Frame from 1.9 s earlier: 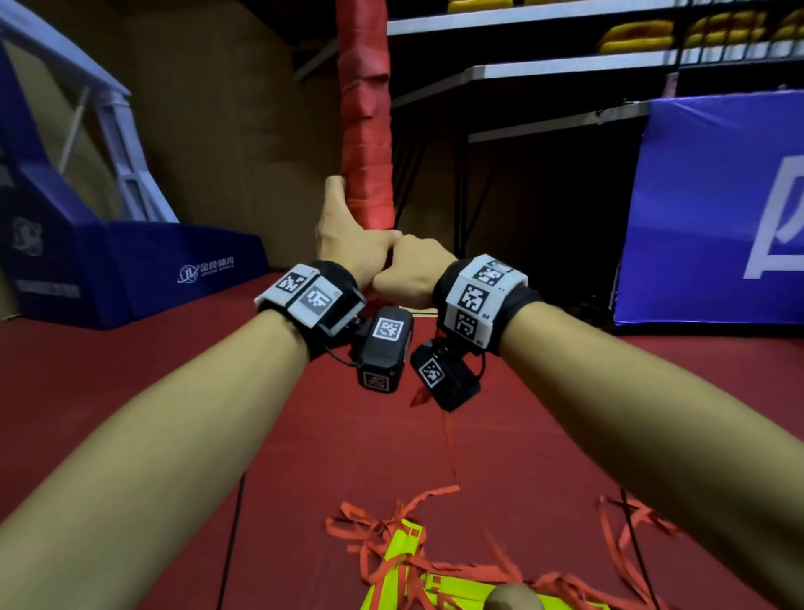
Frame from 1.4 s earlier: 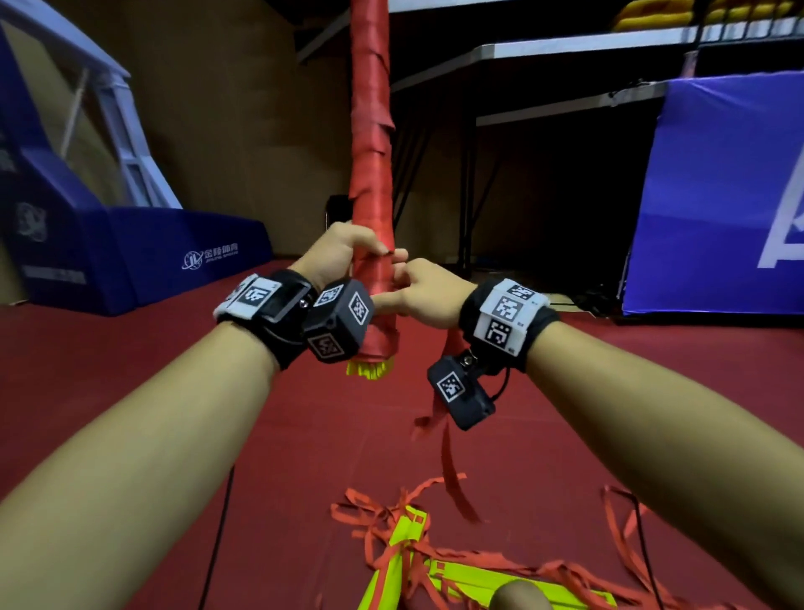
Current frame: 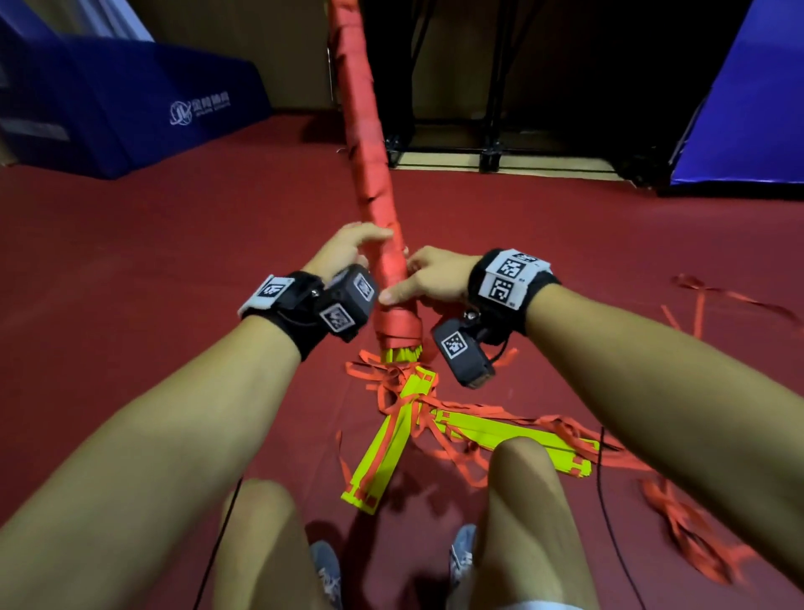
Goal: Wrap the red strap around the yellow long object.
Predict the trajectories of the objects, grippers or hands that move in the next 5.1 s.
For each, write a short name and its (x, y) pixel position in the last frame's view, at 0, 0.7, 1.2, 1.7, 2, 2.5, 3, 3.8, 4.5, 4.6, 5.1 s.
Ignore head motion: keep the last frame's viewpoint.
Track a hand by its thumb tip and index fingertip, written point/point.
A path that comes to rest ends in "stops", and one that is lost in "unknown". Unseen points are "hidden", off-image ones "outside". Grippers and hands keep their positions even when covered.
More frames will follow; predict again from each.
bundle of yellow slats: (374, 182) (389, 171) (398, 61) outside outside outside outside outside outside outside (348, 34)
red strap: (396, 274) (388, 258) (387, 139) (371, 53) (365, 58) (366, 41) (377, 70) (384, 132) (376, 140) (377, 141) (365, 156)
left hand: (396, 245)/(392, 242) (410, 260)/(382, 229) (407, 151)/(378, 121) (395, 4)/outside (383, 22)/outside outside (366, 36)/(342, 39) (383, 73)/(380, 49) (407, 74)/(354, 80) (378, 106)/(351, 84) (387, 152)/(340, 91)
right hand: (383, 299)/(404, 295) (388, 299)/(403, 297) (354, 181)/(383, 181) (368, 89)/(400, 78) (348, 107)/(384, 97) (337, 83)/(375, 65) (355, 104)/(400, 95) (349, 177)/(381, 169) (341, 153)/(372, 173) (337, 164)/(363, 174) (342, 193)/(372, 190)

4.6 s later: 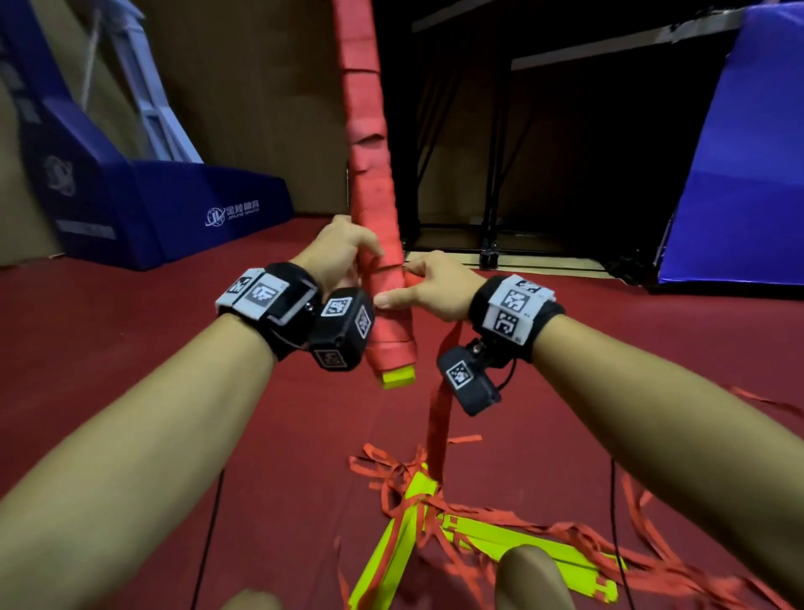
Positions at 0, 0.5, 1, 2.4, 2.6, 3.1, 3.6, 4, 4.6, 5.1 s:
bundle of yellow slats: (373, 189) (377, 207) (350, 217) (357, 233) (354, 234) (359, 238) (380, 272) (360, 239) (366, 252) (371, 253)
red strap: (396, 277) (385, 286) (382, 287) (373, 309) (373, 308) (378, 309) (389, 317) (384, 304) (395, 322) (392, 325)
left hand: (397, 256)/(377, 235) (402, 283)/(368, 239) (399, 266)/(353, 245) (388, 280)/(361, 257) (385, 279)/(356, 261) (357, 288)/(364, 272) (395, 290)/(403, 293) (397, 283)/(357, 259) (370, 320)/(382, 277) (391, 325)/(374, 279)
right hand: (365, 295)/(383, 297) (366, 314)/(390, 310) (351, 302)/(369, 298) (387, 311)/(394, 327) (386, 317)/(393, 334) (352, 334)/(384, 325) (383, 324)/(410, 333) (370, 317)/(401, 328) (362, 355)/(396, 346) (376, 354)/(400, 350)

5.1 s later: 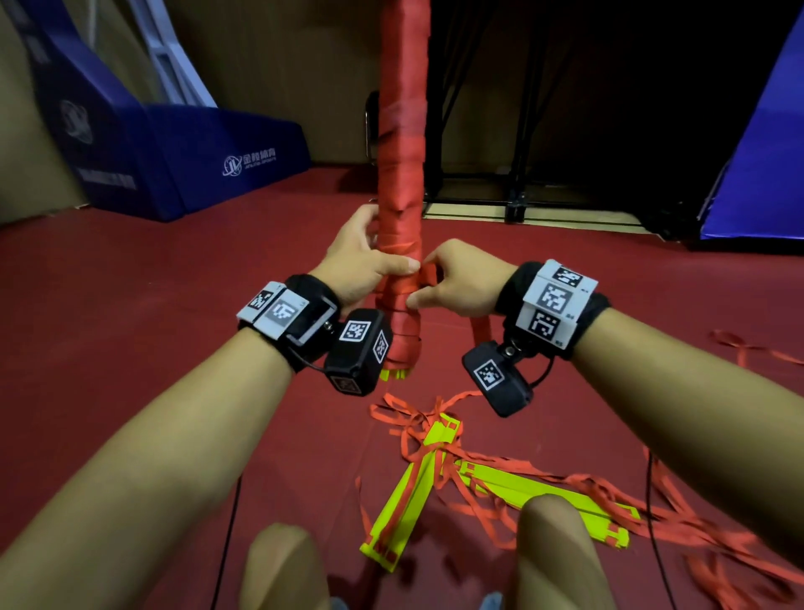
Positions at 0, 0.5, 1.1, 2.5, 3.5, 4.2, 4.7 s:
bundle of yellow slats: (401, 189) (385, 189) (412, 192) (374, 223) (383, 251) (373, 269) (364, 309)
red strap: (422, 270) (414, 273) (410, 272) (406, 296) (409, 320) (427, 311) (406, 335)
left hand: (421, 270)/(403, 220) (413, 266)/(388, 221) (413, 249)/(393, 214) (411, 303)/(392, 257) (427, 302)/(377, 270) (419, 310)/(384, 281) (412, 305)/(359, 314)
right hand: (404, 301)/(431, 297) (435, 282)/(429, 298) (381, 319)/(413, 298) (402, 332)/(416, 327) (384, 339)/(413, 333) (423, 310)/(422, 319) (403, 341)/(402, 339)

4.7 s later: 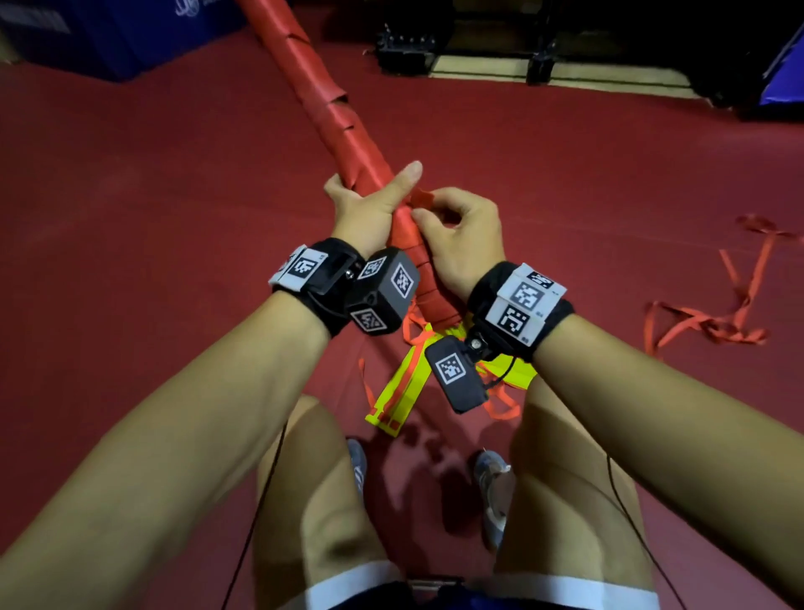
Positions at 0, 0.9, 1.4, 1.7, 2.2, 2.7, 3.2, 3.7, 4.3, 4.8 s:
bundle of yellow slats: (361, 163) (390, 262) (390, 275) (393, 270) (400, 272) (404, 269) (404, 266) (408, 265) stops
red strap: (417, 201) (404, 280) (397, 285) (399, 282) (403, 291) (406, 283) (409, 280) (410, 280) (411, 285) (409, 289)
left hand: (428, 155)/(355, 176) (405, 279)/(401, 274) (402, 280)/(395, 279) (406, 270)/(396, 276) (410, 281)/(399, 277) (412, 276)/(409, 271) (412, 277)/(411, 268) (409, 254)/(409, 264) (409, 270)/(409, 264) (408, 273)/(409, 268)
right hand: (413, 209)/(412, 206) (388, 298)/(402, 297) (395, 291)/(402, 294) (401, 287)/(400, 285) (402, 299)/(406, 303) (409, 287)/(407, 287) (416, 280)/(411, 281) (414, 283)/(413, 283) (412, 295)/(410, 297) (410, 298)/(418, 288)

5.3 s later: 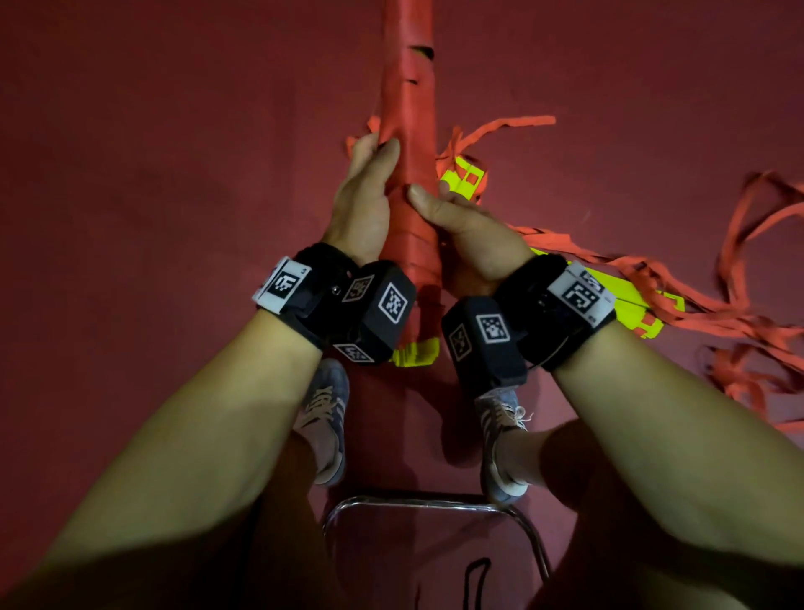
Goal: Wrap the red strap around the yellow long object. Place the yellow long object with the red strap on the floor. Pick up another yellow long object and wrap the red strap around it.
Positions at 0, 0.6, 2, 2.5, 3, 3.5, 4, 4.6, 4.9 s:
bundle of yellow slats: (411, 157) (400, 160) hidden (273, 265) (271, 272) stops
bundle of yellow slats: (459, 189) (459, 189) (459, 189) (459, 189) (356, 209) (385, 202) (340, 191) hidden hidden
red strap: (411, 195) (391, 187) hidden (253, 259) (199, 506) stops
red strap: (457, 145) (457, 145) (457, 145) (457, 145) (457, 145) (403, 201) (381, 170) outside hidden
left hand: (398, 149)/(407, 154) (416, 201)/(407, 155) unknown
right hand: (389, 192)/(393, 203) (397, 214)/(388, 191) unknown

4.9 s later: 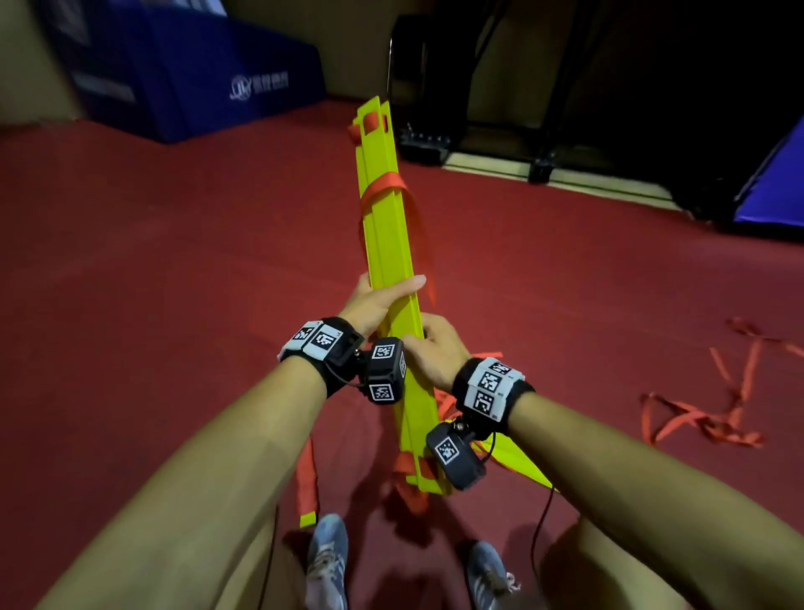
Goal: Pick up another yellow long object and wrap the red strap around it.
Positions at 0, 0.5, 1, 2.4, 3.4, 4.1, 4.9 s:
bundle of yellow slats: (398, 296) (390, 270) (413, 269) (431, 165) (420, 246) (407, 273) (376, 335)
red strap: (387, 186) (393, 232) (406, 260) (527, 95) (498, 98) (443, 139) (452, 166)
left hand: (425, 276)/(395, 276) (425, 260)/(396, 258) (443, 298)/(431, 271) (454, 215)/(421, 177) (449, 213)/(433, 218) (414, 240)/(419, 231) (404, 324)/(401, 299)
right hand: (399, 342)/(399, 348) (404, 273)/(434, 302) (398, 222)/(408, 218) (438, 85)/(439, 98) (438, 179)/(428, 159) (416, 202)/(415, 199) (475, 131)/(461, 134)

